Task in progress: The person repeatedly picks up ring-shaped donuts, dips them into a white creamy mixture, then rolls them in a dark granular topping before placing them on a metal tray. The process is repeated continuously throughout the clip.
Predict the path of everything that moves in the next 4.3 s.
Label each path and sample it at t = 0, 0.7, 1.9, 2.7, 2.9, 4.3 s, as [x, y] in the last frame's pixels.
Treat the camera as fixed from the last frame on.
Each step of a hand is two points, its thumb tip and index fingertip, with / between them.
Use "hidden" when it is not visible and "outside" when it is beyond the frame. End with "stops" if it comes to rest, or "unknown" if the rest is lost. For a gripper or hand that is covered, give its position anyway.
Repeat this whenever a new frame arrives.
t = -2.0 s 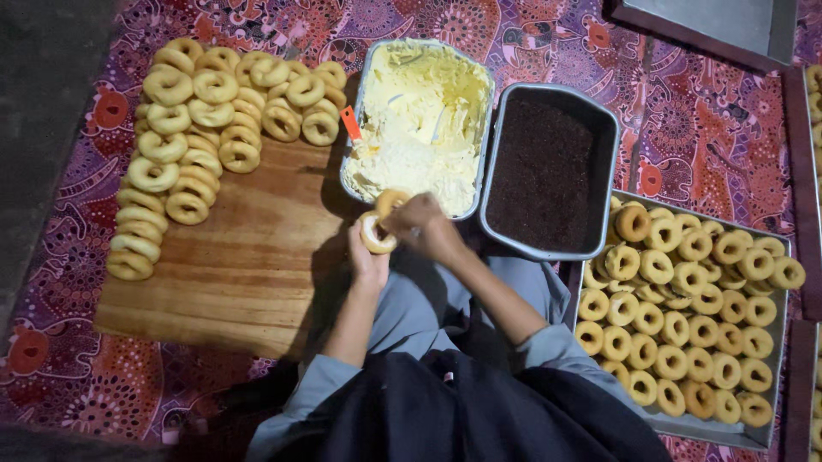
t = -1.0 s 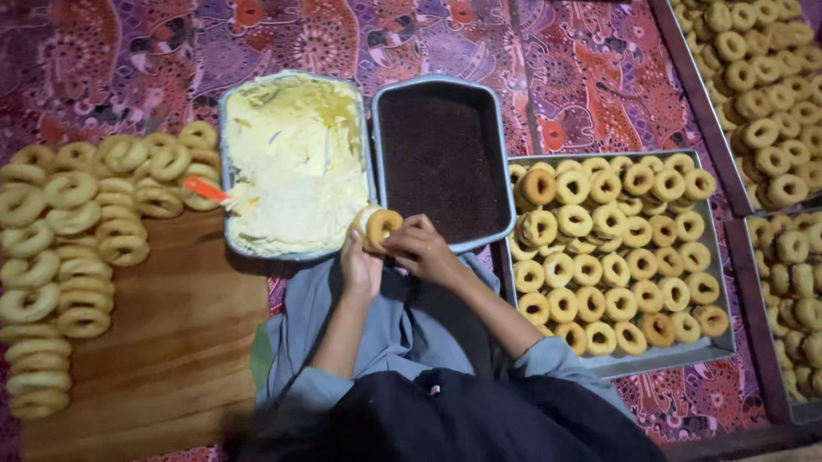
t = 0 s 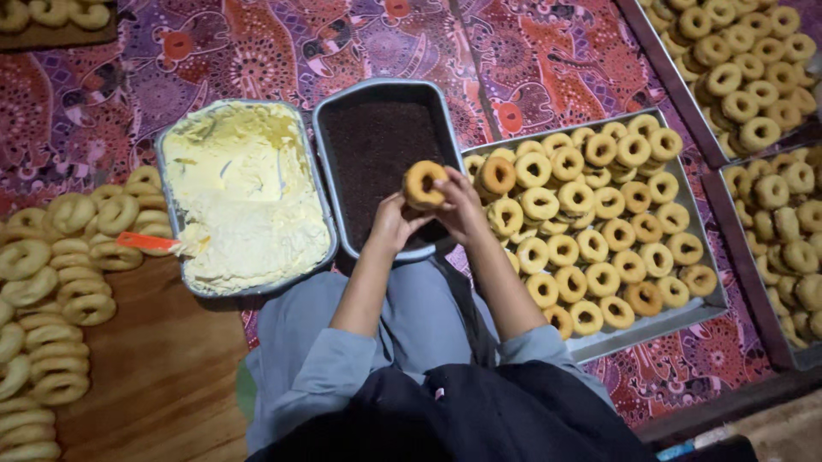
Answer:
golden-brown ring donut: [425, 182] [611, 207] [604, 207] stops
golden ring donut: hidden hidden [293, 314] [222, 329] [239, 270] [227, 331]
golden ring donut: hidden hidden [262, 340] [246, 319] [248, 313] [255, 326]
left hand: [406, 191]/[420, 185] [188, 373]/[170, 377] [255, 334]/[247, 303] [218, 321]/[242, 303] [214, 320]/[236, 303] [231, 330]/[247, 302]
right hand: [443, 186]/[448, 173] [610, 203]/[626, 212] [304, 305]/[295, 288] [240, 323]/[226, 309] [241, 300]/[236, 286] [254, 344]/[233, 325]

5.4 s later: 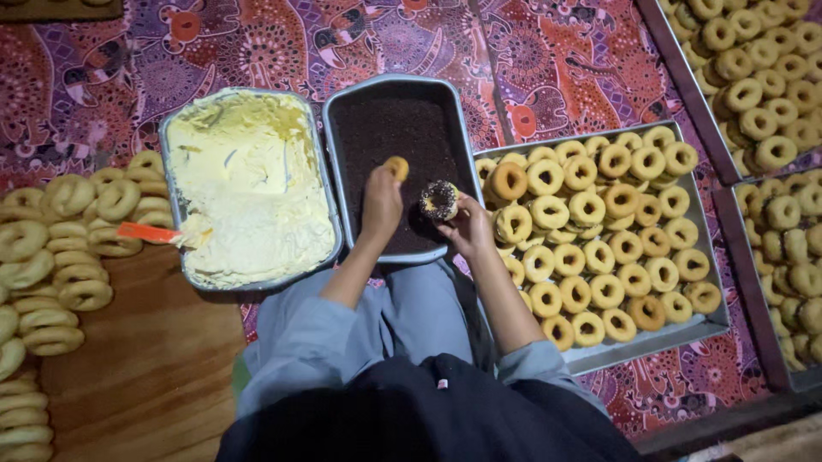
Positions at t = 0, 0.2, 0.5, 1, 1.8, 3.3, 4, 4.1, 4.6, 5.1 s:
golden ring donut: [439, 200] [434, 190] [415, 192] [643, 206] stops
golden ring donut: [396, 169] [399, 188] [406, 202] [628, 216] hidden hidden hidden hidden hidden hidden
pale golden ring donut: hidden hidden hidden hidden hidden [264, 281] [222, 317] [229, 288] [258, 255] [223, 326]
golden ring donut: hidden hidden hidden hidden hidden [250, 300] [261, 309] [257, 303] [258, 301] [246, 319]
left hand: [397, 179]/[393, 172] [379, 195]/[385, 193] [389, 200]/[397, 193] [372, 230]/[365, 228] [160, 334]/[119, 347] [246, 295]/[254, 302] [236, 311]/[253, 289] [225, 312]/[241, 293] [227, 310]/[236, 298] [218, 319]/[239, 292]
right hand: [459, 205]/[450, 194] [444, 203]/[444, 191] [434, 198]/[456, 172] [660, 212]/[651, 206] [628, 229]/[649, 235] [278, 302]/[267, 279] [249, 320]/[230, 312] [247, 303]/[231, 292] [263, 278]/[253, 270] [255, 335]/[239, 329]

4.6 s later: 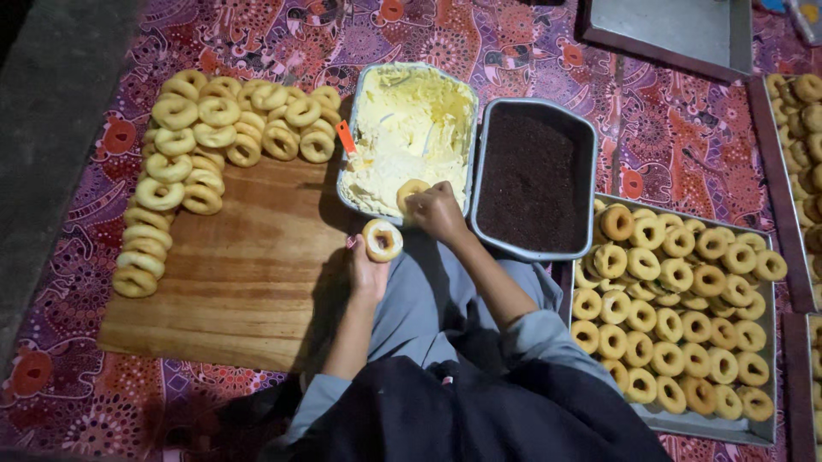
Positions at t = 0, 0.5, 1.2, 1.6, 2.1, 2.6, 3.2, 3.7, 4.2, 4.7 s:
pale golden ring donut: [414, 196] [387, 234] [422, 234] [430, 244] [490, 226] [553, 214] [535, 196] [717, 282] [772, 298] [766, 306]
golden ring donut: [381, 240] [378, 247] [391, 250] [416, 257] [475, 240] [519, 184] [521, 209] [713, 289] hidden hidden
left hand: [356, 236]/[364, 231] [359, 237]/[380, 223] [372, 245]/[387, 233] [398, 246]/[418, 237] [463, 232]/[476, 224] [516, 191]/[516, 185] [513, 204]/[525, 194] [523, 214]/[524, 189] [348, 264]/[350, 261] [240, 287]/[199, 291]
right hand: [409, 217]/[404, 207] [406, 254]/[401, 242] [432, 264]/[420, 245] [451, 273]/[442, 256] [507, 239]/[509, 228] [569, 226]/[565, 212] [574, 199]/[593, 180] [734, 293]/[729, 284] [792, 286]/[775, 272] [749, 292]/[755, 292]

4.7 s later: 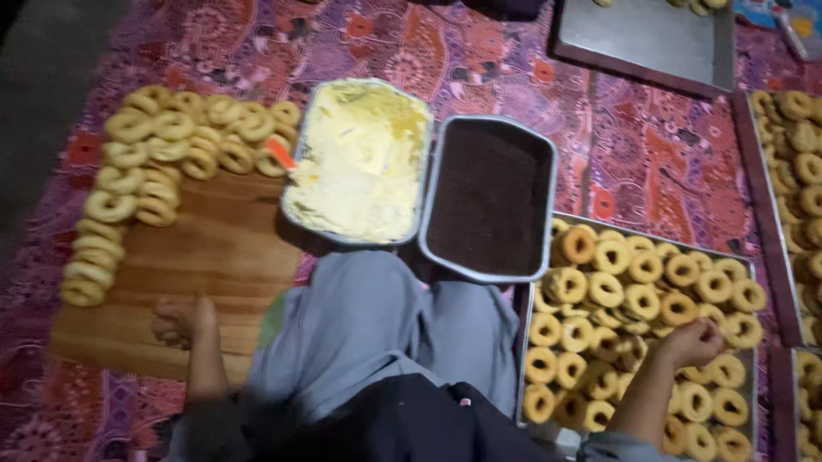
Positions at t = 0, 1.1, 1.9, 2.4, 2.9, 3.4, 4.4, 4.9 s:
golden-brown ring donut: hidden [355, 297] [370, 306] [305, 303] [309, 198] [300, 201] [280, 255] [352, 251]
golden ring donut: hidden [351, 294] [338, 297] [319, 292] [309, 251] [308, 246] [304, 243] [356, 264]
left hand: [201, 298]/[161, 301] [358, 302]/[337, 288] [319, 285]/[337, 275] [301, 273]/[321, 270] [279, 246]/[301, 241] [282, 238]/[304, 227] [284, 247]/[306, 235] [338, 256]/[355, 245]
right hand: [715, 313]/[721, 314] [376, 289]/[375, 282] [401, 295]/[398, 269] [337, 325]/[320, 303] [328, 213]/[322, 198] [320, 224]/[314, 212] [314, 273]/[303, 251] [376, 268]/[374, 253]

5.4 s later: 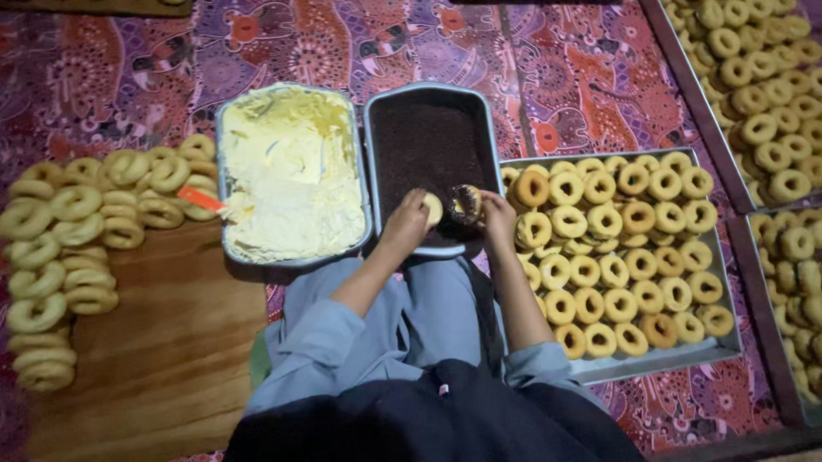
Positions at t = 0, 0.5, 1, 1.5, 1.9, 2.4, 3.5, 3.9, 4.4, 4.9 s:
golden-brown ring donut: [466, 205] [429, 196] [525, 250] [534, 262] stops
golden ring donut: [430, 209] [422, 210] [522, 260] hidden hidden hidden hidden hidden hidden hidden
pale yellow ring donut: hidden hidden hidden hidden hidden [255, 313] [281, 232] [283, 239] [290, 302] [343, 295]
golden-brown ring donut: hidden hidden hidden hidden [50, 374] [242, 334] [274, 282] [267, 284] [291, 307] [334, 299]
left hand: [428, 220]/[422, 210] [412, 206]/[424, 196] [390, 223]/[377, 206] [142, 371]/[112, 396] [71, 357]/[47, 381] [254, 341]/[228, 325] [242, 283]/[263, 267] [248, 298]/[255, 274] [267, 313]/[285, 287] [313, 304]/[330, 283]
right hand: [483, 203]/[477, 195] [447, 211]/[457, 190] [532, 251]/[534, 252] [546, 259]/[569, 272] [512, 253]/[529, 248] [291, 317]/[290, 302] [282, 257]/[273, 241] [281, 257]/[274, 245] [305, 317]/[298, 297] [362, 319]/[349, 303]

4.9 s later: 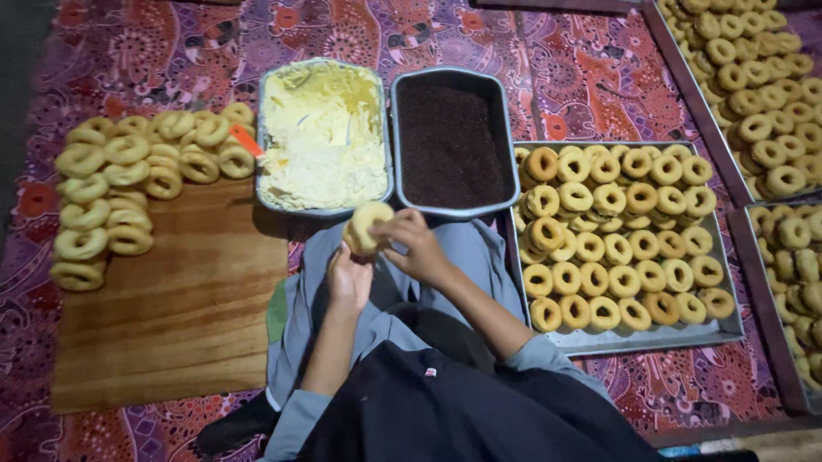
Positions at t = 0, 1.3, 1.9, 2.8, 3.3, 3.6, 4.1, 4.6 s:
pale yellow ring donut: [372, 223] [467, 159] [584, 222] stops
golden-brown ring donut: [360, 239] [457, 171] [580, 232] hidden hidden hidden hidden hidden
pale yellow ring donut: [81, 243] hidden hidden [65, 250] [52, 302] [58, 296] [54, 299] [60, 288]
wooden board: [167, 269] [167, 269] [167, 269] [157, 295] [141, 337] [129, 313] stops
left hand: [341, 240]/[356, 225] [445, 160]/[459, 156] [250, 319]/[239, 329] [175, 408]/[159, 440] [136, 389]/[117, 423] [78, 308]/[46, 341] [61, 283]/[5, 322] [44, 291]/[37, 306]
right hand: [388, 248]/[378, 229] [487, 161]/[496, 149] [593, 225]/[592, 227] [592, 232]/[605, 228] [562, 228]/[577, 223] [541, 218]/[552, 211] [440, 207]/[446, 196] [398, 225]/[400, 214]

